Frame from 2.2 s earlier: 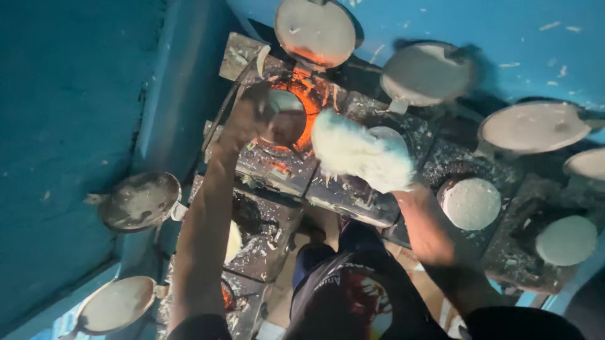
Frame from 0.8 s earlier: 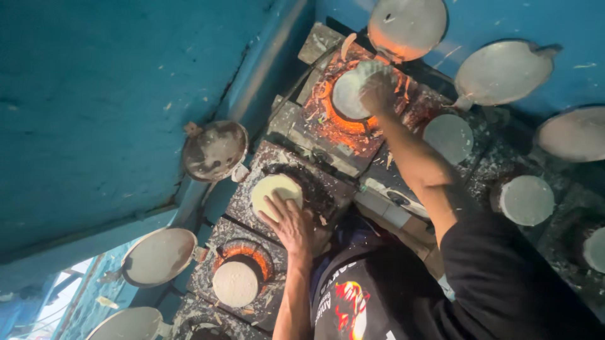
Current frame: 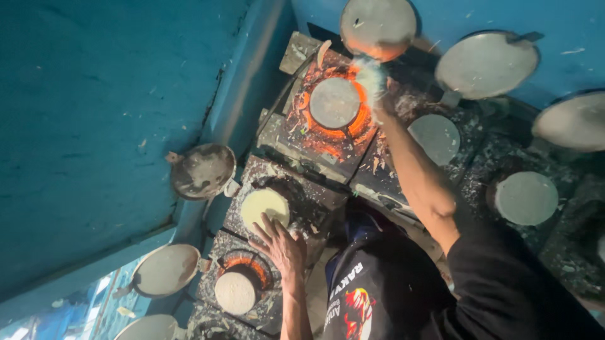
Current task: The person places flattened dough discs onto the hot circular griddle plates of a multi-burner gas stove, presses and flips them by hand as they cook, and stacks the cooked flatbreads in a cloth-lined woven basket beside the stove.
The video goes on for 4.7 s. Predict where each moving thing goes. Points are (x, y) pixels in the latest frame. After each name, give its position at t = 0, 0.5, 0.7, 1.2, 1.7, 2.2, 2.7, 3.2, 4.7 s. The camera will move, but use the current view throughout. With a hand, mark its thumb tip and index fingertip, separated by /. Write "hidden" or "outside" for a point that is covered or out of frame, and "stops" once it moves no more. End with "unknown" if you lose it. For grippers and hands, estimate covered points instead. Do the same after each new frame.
lump of wet white dough: (370, 77) (373, 114) (289, 179) (289, 158) (281, 157) (273, 174) (283, 164) (282, 203) (238, 275)
thin round flatbread: (265, 211) (260, 191) (213, 210) (246, 255) (242, 253) (242, 267) (240, 275) (231, 268) (223, 335)
left hand: (297, 234)/(274, 219) (264, 207)/(250, 201) (226, 242)/(211, 229) (271, 275)/(256, 266) (260, 265)/(247, 260) (269, 286)/(253, 277) (273, 286)/(250, 278) (233, 283)/(218, 280) outside/(237, 338)
right hand: (360, 76)/(362, 72) (361, 96)/(355, 95) (280, 179)/(275, 174) (286, 179)/(289, 172) (278, 171)/(276, 159) (270, 189)/(265, 181) (281, 154)/(276, 150) (280, 207)/(271, 201) (237, 293)/(232, 281)

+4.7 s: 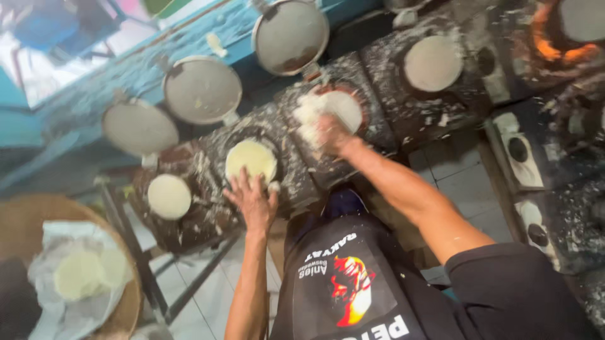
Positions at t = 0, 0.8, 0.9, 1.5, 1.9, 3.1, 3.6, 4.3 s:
lump of wet white dough: (311, 120) (403, 152) (397, 149) (272, 155) (271, 152) (291, 140) (309, 156) (273, 210)
thin round flatbread: (251, 162) (200, 151) (160, 152) (180, 188) (179, 190) (172, 196) (175, 193) (88, 281)
left hand: (274, 190)/(261, 175) (189, 161)/(184, 150) (154, 170)/(148, 158) (212, 208)/(195, 197) (211, 210)/(194, 198) (203, 222)/(184, 205) (198, 212)/(189, 202) (87, 294)/(86, 286)
right hand: (301, 134)/(299, 122) (421, 117)/(382, 125) (413, 119)/(383, 124) (265, 175)/(266, 164) (261, 174)/(262, 161) (282, 129)/(278, 129) (299, 128)/(285, 135) (270, 178)/(252, 194)

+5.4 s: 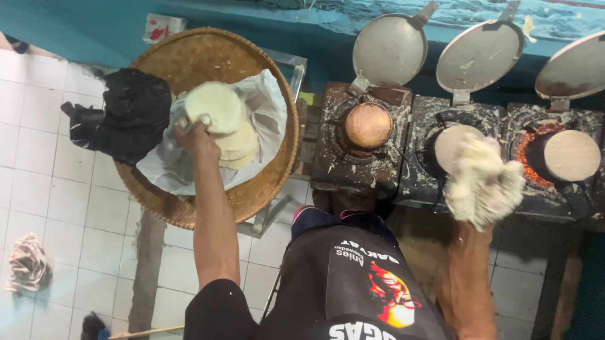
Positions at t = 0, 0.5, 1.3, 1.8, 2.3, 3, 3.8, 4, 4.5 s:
lump of wet white dough: (482, 181) (463, 169) (358, 132) (343, 128) (419, 144) (570, 217) outside outside outside
thin round flatbread: (214, 108) (227, 122) (227, 122) (227, 122) (227, 122) (227, 122) hidden hidden hidden
left hand: (204, 119)/(180, 116) (285, 144)/(276, 128) (339, 162)/(338, 141) (327, 165)/(334, 140) (325, 159)/(331, 137) (404, 180)/(414, 163) outside outside outside
right hand: (515, 171)/(484, 159) (462, 157)/(452, 141) (338, 146)/(344, 138) (333, 142)/(333, 132) (407, 142)/(396, 127) outside/(563, 183) outside outside outside

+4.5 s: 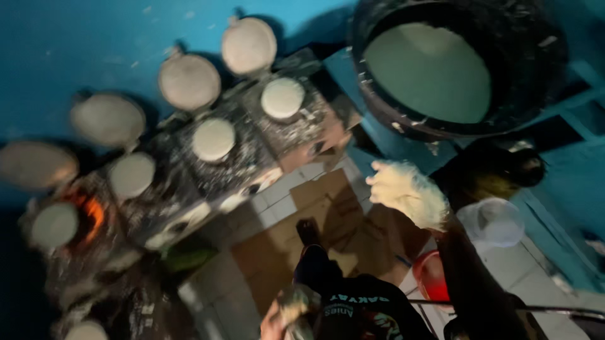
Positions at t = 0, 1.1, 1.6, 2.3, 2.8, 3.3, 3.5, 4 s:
lump of wet white dough: (408, 192) (402, 126) (400, 135) outside (484, 81) (458, 76) (441, 55) (287, 107)
thin round flatbread: (283, 98) (283, 98) (280, 117) (290, 108) (305, 120) (217, 142) stops
left hand: (301, 312)/(306, 292) (262, 94)/(259, 87) (253, 132)/(259, 133) (291, 117)/(291, 119) (286, 136)/(281, 134) (204, 155)/(188, 155) (208, 160)/(189, 159) (222, 162)/(195, 154)
right hand: (429, 174)/(393, 162) (406, 125)/(404, 126) (398, 136)/(391, 132) (542, 24)/(540, 10) (478, 71)/(483, 65) (464, 63)/(472, 56) (434, 47)/(440, 35) (278, 121)/(275, 110)

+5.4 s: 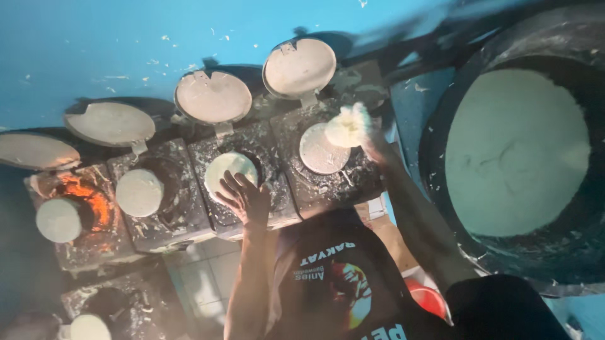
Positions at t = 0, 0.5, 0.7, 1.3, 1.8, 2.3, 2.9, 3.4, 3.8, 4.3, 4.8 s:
lump of wet white dough: (349, 127) (369, 165) (346, 177) (346, 211) (360, 166) (293, 177) (255, 158) (253, 156) (259, 157) (273, 143) (292, 168)
thin round flatbread: (231, 177) (235, 174) (239, 171) (244, 167) (230, 169) (104, 172) (145, 187) (154, 184) (152, 188) (147, 188) (152, 186)
left hand: (264, 184)/(233, 170) (259, 186)/(237, 174) (254, 183)/(241, 171) (255, 179)/(244, 168) (231, 181)/(225, 171) (122, 199)/(104, 181) (144, 207)/(128, 184) (151, 209)/(128, 192) (194, 260)/(185, 247) (159, 206)/(139, 194) (157, 183)/(121, 169)
right hand: (368, 116)/(353, 110) (384, 146)/(362, 142) (362, 172)/(342, 170) (350, 194)/(331, 191) (367, 158)/(347, 151) (287, 173)/(282, 157) (241, 169)/(248, 148) (241, 175)/(246, 154) (235, 165)/(242, 142) (273, 135)/(265, 126) (307, 147)/(285, 141)

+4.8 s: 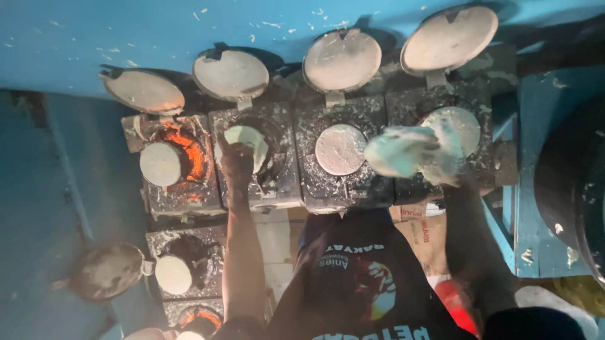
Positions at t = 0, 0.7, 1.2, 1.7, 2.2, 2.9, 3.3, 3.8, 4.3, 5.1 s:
lump of wet white dough: (412, 153) (377, 164) (321, 162) (310, 162) (327, 171) (318, 133) (255, 142) (260, 142) (318, 86) (312, 129)
thin round flatbread: (244, 146) (229, 148) (91, 273) (131, 279) (173, 268) (171, 267) (163, 275) stops
left hand: (254, 144)/(220, 124) (217, 147)/(217, 140) (84, 295)/(87, 285) (129, 292)/(126, 283) (208, 264)/(194, 261) (201, 264)/(172, 261) (194, 273)/(168, 269) (225, 246)/(212, 236) (194, 186)/(170, 166) (184, 183)/(178, 163)
right hand: (441, 133)/(408, 122) (408, 148)/(375, 140) (319, 140)/(300, 140) (302, 143)/(287, 146) (324, 142)/(309, 138) (303, 129)/(301, 125) (253, 149)/(243, 134) (256, 168)/(247, 152) (307, 94)/(313, 89) (336, 109)/(310, 116)

